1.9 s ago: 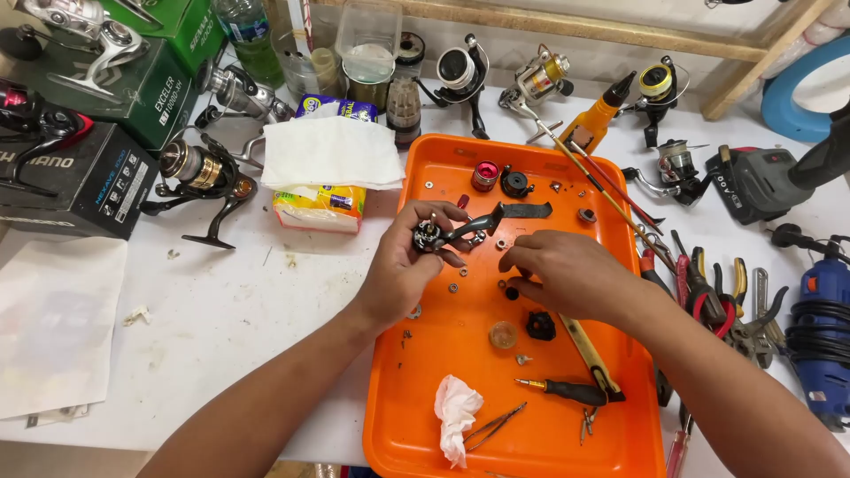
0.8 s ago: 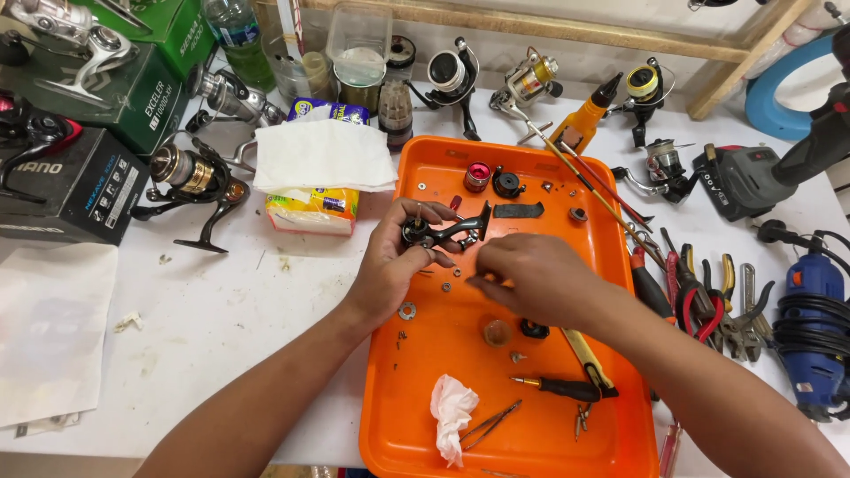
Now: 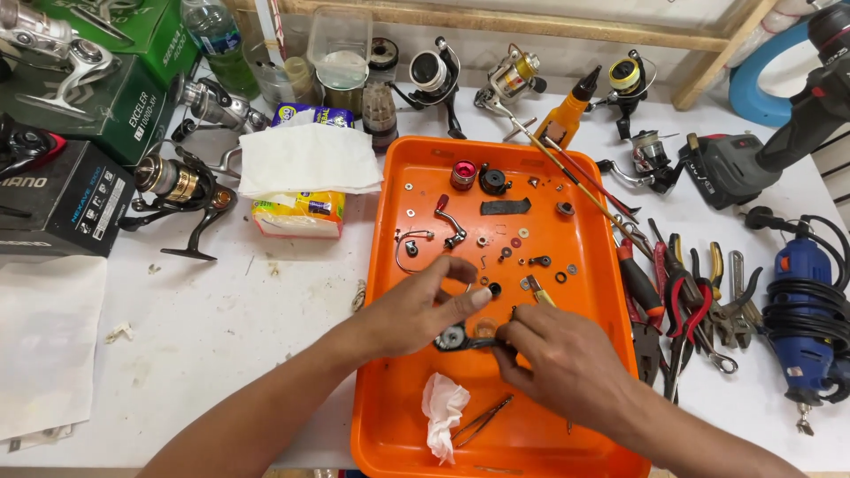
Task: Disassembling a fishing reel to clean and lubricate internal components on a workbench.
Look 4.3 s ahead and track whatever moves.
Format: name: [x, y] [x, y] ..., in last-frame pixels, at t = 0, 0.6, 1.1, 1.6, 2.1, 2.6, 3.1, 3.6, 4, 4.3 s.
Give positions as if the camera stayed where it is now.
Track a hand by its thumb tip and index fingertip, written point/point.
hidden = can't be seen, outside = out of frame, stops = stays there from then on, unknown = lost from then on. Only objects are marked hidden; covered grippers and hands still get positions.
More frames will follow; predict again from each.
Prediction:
black fishing reel body: [467, 341] [435, 367] stops
round black reel side cover: [523, 319] [523, 319] [523, 319] [523, 319] [523, 319] [523, 319] [526, 297] [504, 279] [490, 275] [484, 277]
left hand: [483, 291]/[475, 277] [445, 247]/[448, 256] [444, 244]/[445, 260] [444, 244]/[445, 258] [442, 241]/[439, 252] [444, 244]/[444, 250] [449, 250]/[449, 258] [480, 282]/[490, 259] [471, 271]/[483, 261] [467, 268]/[475, 255]
right hand: [495, 342]/[505, 338] [458, 379]/[485, 381] [458, 378]/[484, 369] [456, 377]/[478, 362] [529, 286]/[527, 272] [537, 321]/[534, 299] [528, 317]/[524, 284] [495, 296]/[514, 265] [473, 290]/[505, 264] [467, 294]/[495, 267]

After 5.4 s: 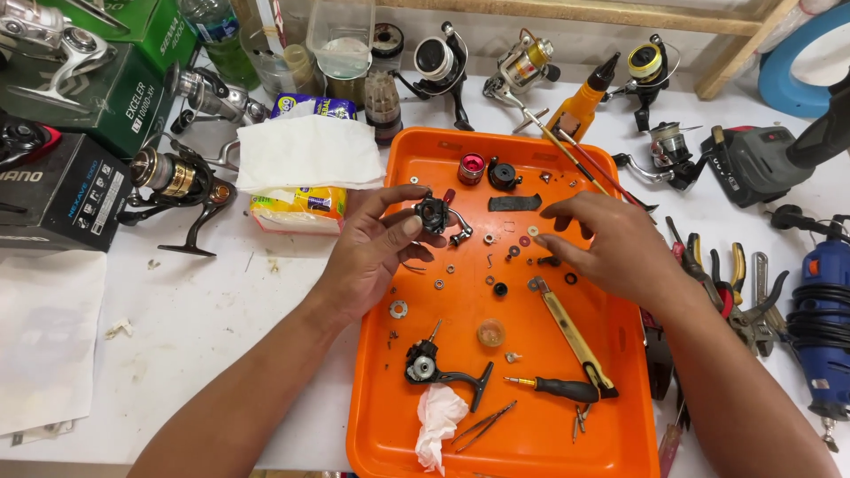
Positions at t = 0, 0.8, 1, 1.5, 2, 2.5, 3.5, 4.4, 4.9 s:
round black reel side cover: [432, 215] [434, 225] [443, 233] [452, 250] [453, 254] [453, 256] [499, 300] [485, 290] [485, 293]
left hand: [416, 222]/[422, 190] [433, 245]/[434, 195] [433, 247]/[439, 202] [438, 265]/[458, 224] [438, 266]/[458, 228] [437, 267]/[458, 230] [488, 307]/[506, 273] [476, 296]/[493, 268] [479, 302]/[489, 276]
right hand: [544, 237]/[544, 213] [510, 294]/[503, 276] [509, 299]/[509, 286] [500, 290]/[495, 271] [503, 290]/[506, 281] [503, 294]/[508, 283] [501, 301]/[502, 291] [503, 298]/[510, 271] [496, 297]/[499, 290]

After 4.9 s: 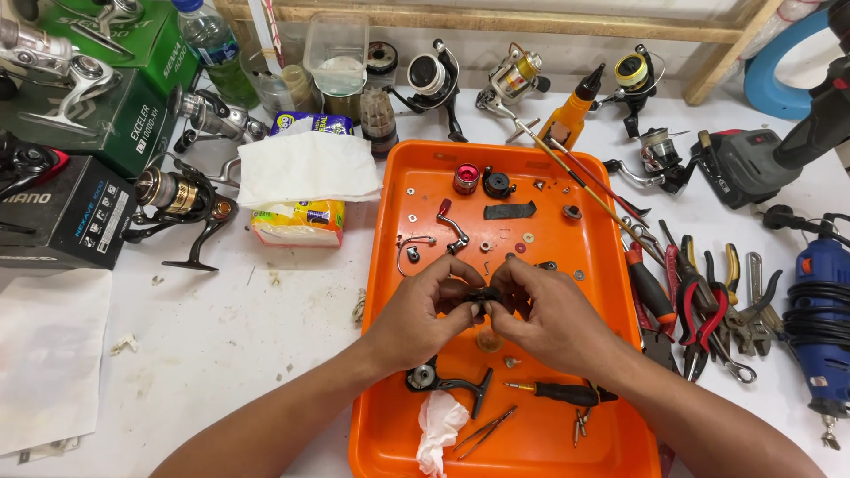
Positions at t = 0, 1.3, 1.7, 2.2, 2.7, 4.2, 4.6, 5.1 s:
left hand: [475, 309]/[485, 283] [476, 310]/[484, 297] [479, 311]/[486, 296] [478, 311]/[486, 295] [476, 303]/[485, 274] [492, 336]/[491, 277] [494, 330]/[491, 274] [490, 324]/[484, 275]
right hand: [492, 303]/[495, 297] [489, 309]/[495, 308] [495, 309]/[498, 308] [496, 308]/[500, 312] [502, 293]/[496, 299] [516, 283]/[516, 311] [534, 312]/[511, 304] [519, 330]/[488, 302]

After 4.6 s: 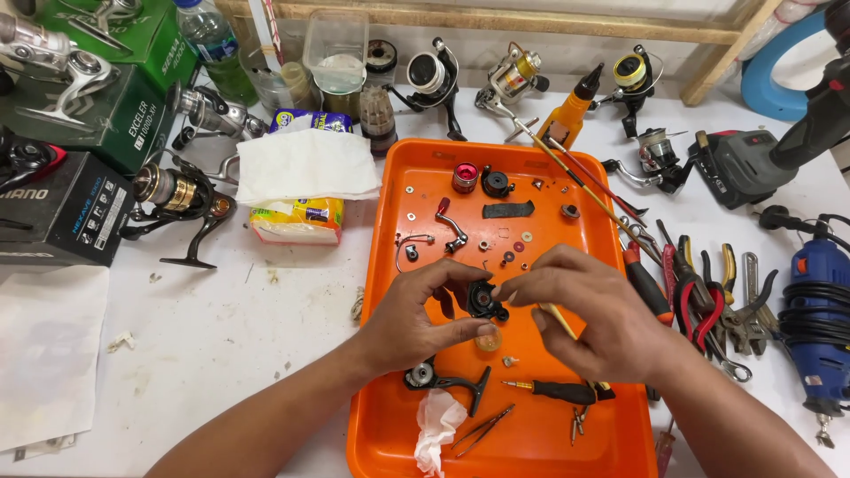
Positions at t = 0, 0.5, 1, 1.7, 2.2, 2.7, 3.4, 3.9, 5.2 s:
round black reel side cover: [483, 300] [473, 295] [466, 288] [469, 291] [462, 286] [463, 291] [467, 290] [465, 289] [464, 279]
left hand: [492, 326]/[489, 271] [488, 321]/[482, 272] [482, 318]/[473, 269] [469, 297]/[474, 302] [471, 294]/[467, 294] [481, 317]/[466, 281] [484, 309]/[475, 268] [473, 303]/[468, 267] [471, 303]/[474, 263]
right hand: [532, 309]/[509, 300] [517, 327]/[486, 298] [523, 333]/[491, 280] [507, 363]/[476, 318] [519, 374]/[487, 278] [551, 326]/[504, 234] [526, 273]/[511, 227] [493, 308]/[483, 261] [522, 336]/[482, 296]

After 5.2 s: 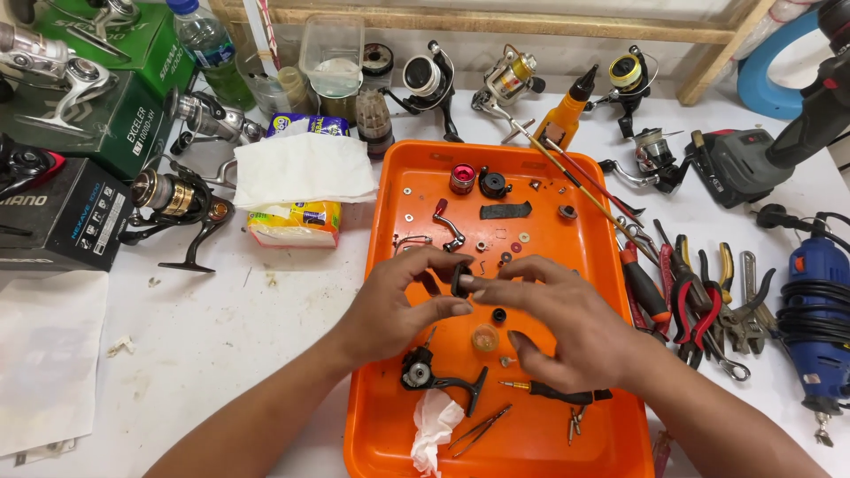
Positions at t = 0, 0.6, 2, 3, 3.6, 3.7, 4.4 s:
orange oil bottle with black nozzle: [566, 114] [566, 114] [541, 243] [522, 295] stops
left hand: [468, 304]/[471, 264] [456, 306]/[477, 269] [450, 314]/[469, 274] [461, 308]/[465, 269] stops
right hand: [519, 337]/[478, 297] [618, 191]/[578, 182] [549, 268]/[539, 214] [545, 312]/[532, 269] [552, 318]/[537, 273] stops

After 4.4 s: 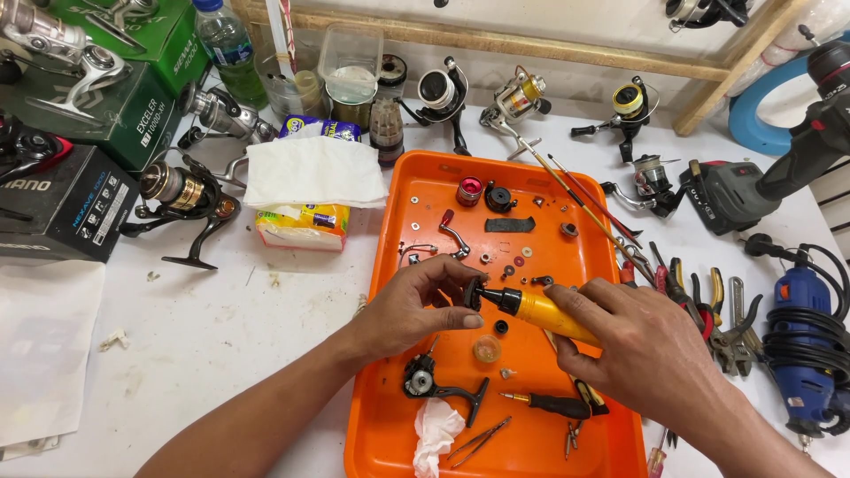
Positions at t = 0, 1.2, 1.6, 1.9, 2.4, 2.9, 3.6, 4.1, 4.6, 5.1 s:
round black reel side cover: [473, 293] [472, 282] [469, 277] [465, 274] [468, 276] [470, 281] [471, 285] [476, 291] [481, 309] [486, 318]
orange oil bottle with black nozzle: [541, 311] [560, 308] [652, 179] [606, 108] [588, 127] [596, 131] stops
left hand: [479, 323]/[482, 284] [471, 313]/[477, 267] [464, 295]/[473, 263] [462, 286]/[471, 257] [462, 294]/[472, 260] [463, 301]/[472, 261] [467, 308]/[475, 268] [468, 318]/[477, 277] [475, 333]/[484, 299] [477, 342]/[488, 310]
right hand: [562, 335]/[550, 289] [576, 337]/[560, 293] [625, 202]/[642, 173] [598, 123]/[613, 106] [581, 138]/[608, 125] [571, 206]/[591, 200] [683, 267]/[664, 250] [599, 275]/[591, 263] [575, 289]/[575, 289] [564, 303]/[564, 288]

